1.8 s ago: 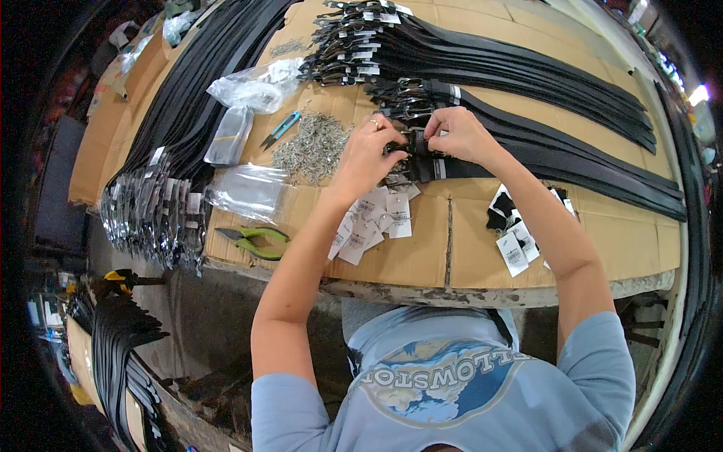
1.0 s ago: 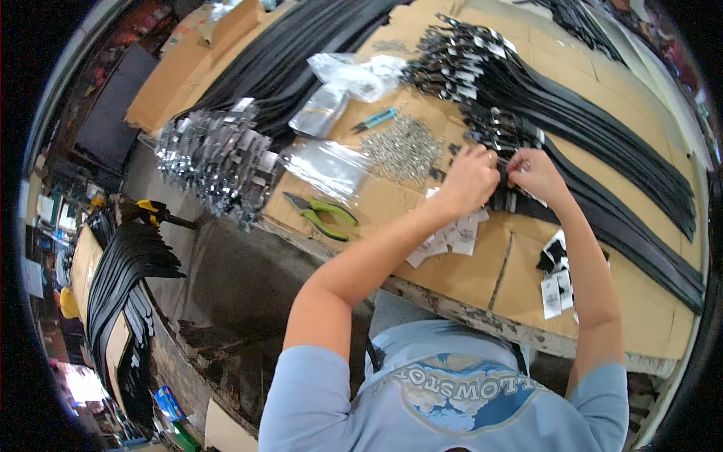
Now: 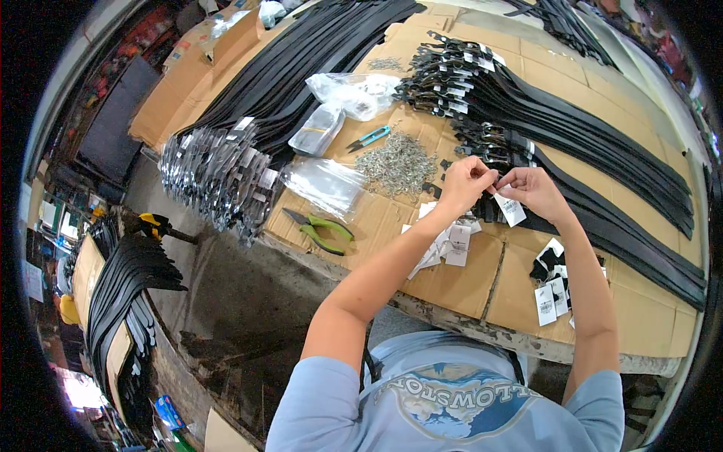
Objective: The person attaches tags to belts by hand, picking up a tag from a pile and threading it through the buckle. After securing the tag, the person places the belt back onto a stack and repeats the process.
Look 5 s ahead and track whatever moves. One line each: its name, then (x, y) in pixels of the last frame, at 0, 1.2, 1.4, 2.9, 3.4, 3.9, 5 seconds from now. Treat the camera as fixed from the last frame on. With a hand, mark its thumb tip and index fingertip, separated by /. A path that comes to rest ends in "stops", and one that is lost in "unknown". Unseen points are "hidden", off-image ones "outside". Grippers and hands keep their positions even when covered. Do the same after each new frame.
left hand: (496, 172)/(489, 178) (498, 195)/(498, 185) (496, 192)/(497, 187) (484, 174)/(483, 169) (491, 172)/(486, 168) (491, 172)/(487, 167) (491, 179)/(488, 179)
right hand: (502, 194)/(498, 188) (505, 193)/(501, 187) (505, 191)/(502, 183) (501, 178)/(494, 175) (499, 176)/(497, 175) (502, 180)/(501, 175) (499, 175)/(493, 173)

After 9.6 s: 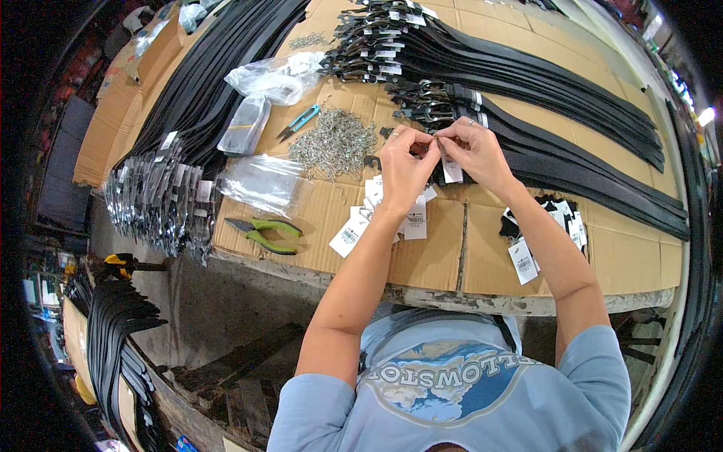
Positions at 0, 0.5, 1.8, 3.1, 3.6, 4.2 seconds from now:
black belt with metal buckle: (571, 177) (571, 177) (572, 177) (545, 187) (567, 188) (566, 182)
white barcode tag: (452, 168) (454, 172) (455, 171) (462, 150) stops
right hand: (443, 141)/(440, 137) (441, 143)/(441, 140) (447, 147)/(445, 138) (456, 158)/(453, 137) (467, 147)/(460, 140) (467, 144)/(462, 139)

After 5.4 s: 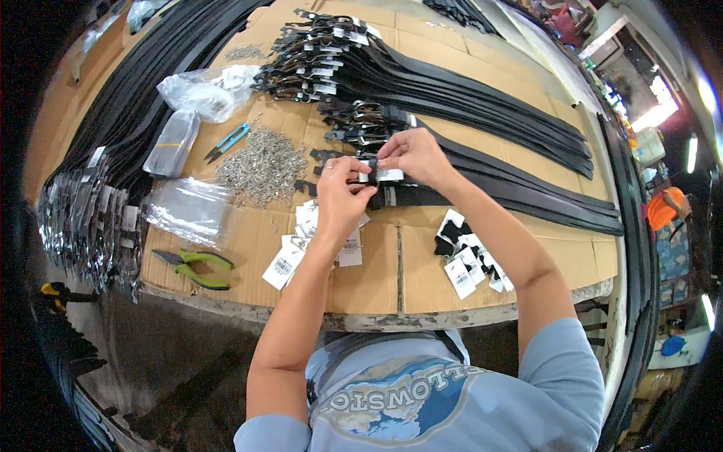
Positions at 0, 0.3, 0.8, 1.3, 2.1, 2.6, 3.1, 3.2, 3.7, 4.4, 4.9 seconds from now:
black belt with metal buckle: (503, 192) (512, 190) (526, 195) (555, 200) outside outside (533, 6) (502, 33) (474, 75) (466, 69) (462, 74)
white barcode tag: (386, 175) (388, 170) (392, 160) (425, 161) outside outside outside outside (377, 29) (364, 7) (354, 17)
left hand: (373, 188)/(364, 170) (366, 187)/(363, 160) (359, 174)/(370, 162) (415, 185)/(425, 141) outside unknown
right hand: (381, 163)/(383, 157) (392, 167)/(392, 156) (425, 199)/(410, 198) (451, 154)/(431, 155) unknown

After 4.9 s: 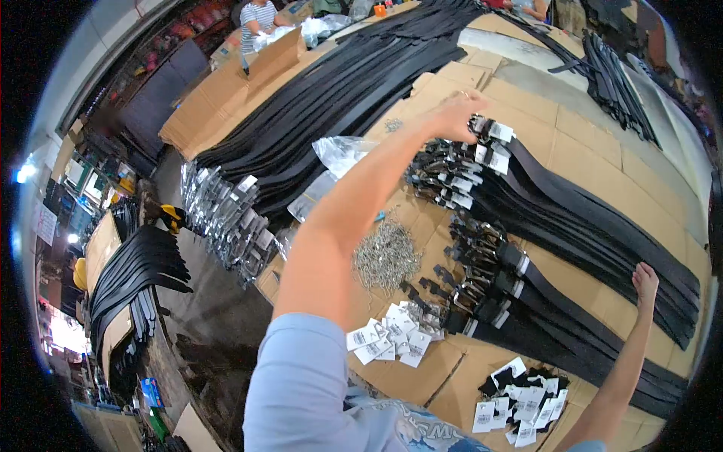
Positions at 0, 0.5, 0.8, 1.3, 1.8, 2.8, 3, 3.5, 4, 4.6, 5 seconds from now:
black belt with metal buckle: (599, 212) (608, 253) stops
white barcode tag: (499, 132) (501, 157) stops
pile of white tags with metal clips: (395, 333) (395, 333) (395, 333) (395, 333) (395, 333) (409, 337) (410, 340) (408, 355) (404, 363) (398, 354) (398, 354)
left hand: (473, 140)/(489, 109) (391, 284)/(403, 262) (400, 358)/(412, 349) (359, 336)/(362, 320) (380, 332)/(385, 316) (413, 337)/(416, 316) (417, 340)/(421, 320) (420, 353)/(427, 335) (416, 353)/(423, 343) (380, 325)/(388, 311) (380, 333)/(384, 318)
right hand: (640, 265)/(641, 263) (622, 364)/(626, 356) (559, 407)/(567, 398) (480, 397)/(487, 389) (421, 383)/(430, 366) (449, 339)/(454, 326) (450, 336)/(454, 321) (436, 361)/(443, 341) (452, 381)/(451, 364) (403, 382)/(421, 364) (412, 377)/(422, 364)

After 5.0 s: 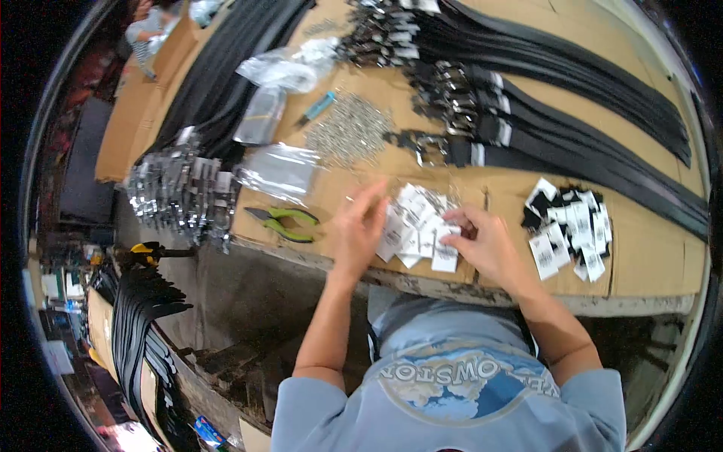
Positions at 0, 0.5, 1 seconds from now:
left hand: (384, 203)/(381, 182) (374, 225)/(372, 220) (385, 299)/(379, 310)
right hand: (445, 239)/(448, 220) (452, 234)/(458, 216) (466, 264)/(466, 274)

